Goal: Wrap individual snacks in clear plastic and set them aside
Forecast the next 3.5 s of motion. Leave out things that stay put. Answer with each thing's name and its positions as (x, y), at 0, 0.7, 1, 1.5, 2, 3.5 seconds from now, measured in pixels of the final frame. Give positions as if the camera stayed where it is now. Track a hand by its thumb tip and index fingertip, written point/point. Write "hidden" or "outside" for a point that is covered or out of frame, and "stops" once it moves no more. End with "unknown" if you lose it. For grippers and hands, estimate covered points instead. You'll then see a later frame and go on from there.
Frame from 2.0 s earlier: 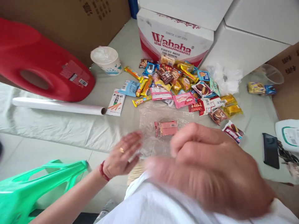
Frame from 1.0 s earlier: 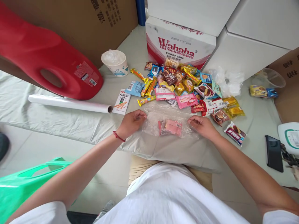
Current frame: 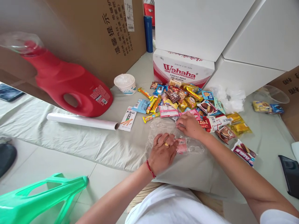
reddish-pink and brown snack packets: (180, 146) (169, 146) (168, 144) (170, 147) (174, 142) (189, 151)
clear plastic wrap sheet: (180, 141) (169, 140) (168, 143) (172, 146) (175, 140) (190, 153)
left hand: (176, 149)/(179, 142) (162, 143)/(163, 133) (160, 140)/(159, 130) (170, 142)/(173, 140) (173, 146)/(161, 131) (176, 156)/(172, 149)
right hand: (177, 126)/(177, 126) (178, 152)/(166, 148) (180, 152)/(165, 153) (180, 153)/(165, 154) (184, 163)/(175, 156) (194, 156)/(192, 146)

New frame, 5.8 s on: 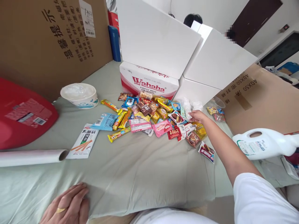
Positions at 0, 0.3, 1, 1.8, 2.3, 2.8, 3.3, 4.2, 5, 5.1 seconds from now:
clear plastic wrap sheet: hidden hidden (176, 135) (178, 150) (163, 142) (164, 148) (170, 142) (165, 139) (168, 139) (164, 137)
folded wad of clear plastic: hidden hidden (181, 135) (192, 151) (188, 146) hidden hidden hidden hidden hidden
left hand: (87, 197)/(94, 190) (95, 195)/(100, 194) (184, 141)/(176, 132) (184, 151)/(181, 153) (164, 142)/(162, 142) (166, 144)/(163, 144) (162, 142)/(164, 143) (165, 143)/(162, 148) (163, 142)/(161, 147) (162, 141)/(161, 146)

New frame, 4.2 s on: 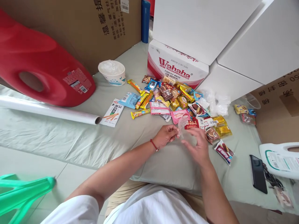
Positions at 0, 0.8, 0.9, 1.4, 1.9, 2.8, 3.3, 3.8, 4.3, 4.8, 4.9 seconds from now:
clear plastic wrap sheet: (182, 126) (185, 127) (181, 125) (182, 124) (183, 123) (185, 127) (179, 134) (184, 134) (185, 131) (188, 133) (188, 133)
left hand: (182, 129)/(177, 134) (180, 128)/(177, 133) (179, 127)/(176, 132) (177, 125)/(177, 129) (183, 132)/(181, 134) (185, 140)/(179, 141) (182, 133)/(180, 131) (179, 127)/(177, 127) (179, 130)/(173, 123) (198, 148)/(195, 144) (198, 145)/(194, 145)
right hand: (185, 137)/(186, 131) (180, 136)/(183, 132) (181, 135)/(182, 134) (182, 135)/(181, 133) (184, 135)/(183, 131) (187, 132)/(189, 128) (185, 136)/(183, 137) (197, 143)/(194, 142) (194, 145)/(194, 141) (196, 146)/(195, 141) (196, 147)/(195, 140)

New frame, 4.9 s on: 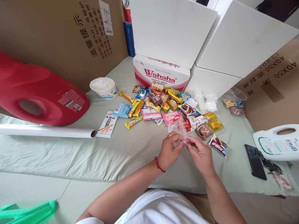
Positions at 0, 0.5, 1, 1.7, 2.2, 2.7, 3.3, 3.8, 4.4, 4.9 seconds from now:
clear plastic wrap sheet: (178, 132) (176, 137) (179, 142) (174, 138) (176, 140) (165, 153) (167, 150) (169, 152) (161, 153) (159, 149)
left hand: (187, 142)/(184, 142) (175, 141)/(171, 143) (176, 144)/(172, 144) (171, 148)/(169, 133) (171, 146)/(166, 134) (140, 154)/(136, 151) (156, 139)/(154, 140) (152, 138)/(148, 139) (148, 139)/(149, 135) (153, 134)/(154, 140)
right hand: (186, 144)/(185, 138) (191, 142)/(190, 139) (180, 150)/(181, 145) (180, 143)/(179, 143) (183, 141)/(181, 140) (191, 159)/(190, 160) (179, 143)/(178, 144) (179, 138)/(177, 136) (159, 139)/(160, 141) (163, 139)/(159, 139)

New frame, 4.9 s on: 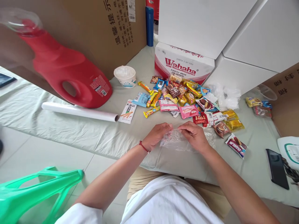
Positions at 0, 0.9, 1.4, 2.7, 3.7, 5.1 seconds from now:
clear plastic wrap sheet: (177, 139) (176, 141) (174, 146) (182, 146) (181, 144) (184, 148)
left hand: (173, 124)/(172, 130) (173, 132)/(171, 134) (177, 132)/(174, 135) (166, 147)/(164, 148) (163, 121)/(161, 128) (165, 125)/(169, 124)
right hand: (181, 130)/(176, 130) (181, 131)/(176, 131) (180, 135)/(174, 137) (196, 138)/(196, 135) (203, 129)/(201, 132) (164, 173)/(162, 176)

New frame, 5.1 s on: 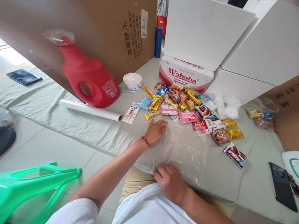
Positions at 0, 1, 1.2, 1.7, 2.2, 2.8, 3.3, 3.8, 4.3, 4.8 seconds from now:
clear plastic wrap sheet: (181, 152) (173, 152) (173, 152) (173, 152) (173, 152) (173, 152) (173, 152) (175, 157) (169, 155) (175, 156)
bright pink snack packet: (188, 117) (184, 117) (189, 117) (166, 109) (184, 112) (189, 148) (190, 144) (175, 143) (173, 145) (181, 145)
pink and white snack packet: (169, 111) (169, 111) (169, 111) (165, 111) (183, 115) (190, 152) (190, 147) (175, 145) (173, 147) (180, 147)
left hand: (164, 128)/(169, 128) (160, 146)/(166, 128) (154, 147)/(165, 128) (153, 147)/(165, 129) (154, 146)/(164, 128) (148, 144)/(161, 125) (153, 141)/(156, 138) (155, 156)/(155, 158) (137, 150)/(137, 153) (163, 143)/(167, 133)
right hand: (159, 176)/(157, 178) (190, 123)/(182, 112) (190, 123)/(187, 110) (169, 117)/(163, 102) (178, 122)/(179, 107) (187, 155)/(186, 144) (192, 153)/(189, 141) (179, 153)/(177, 135) (177, 153)/(175, 136) (187, 153)/(182, 136)

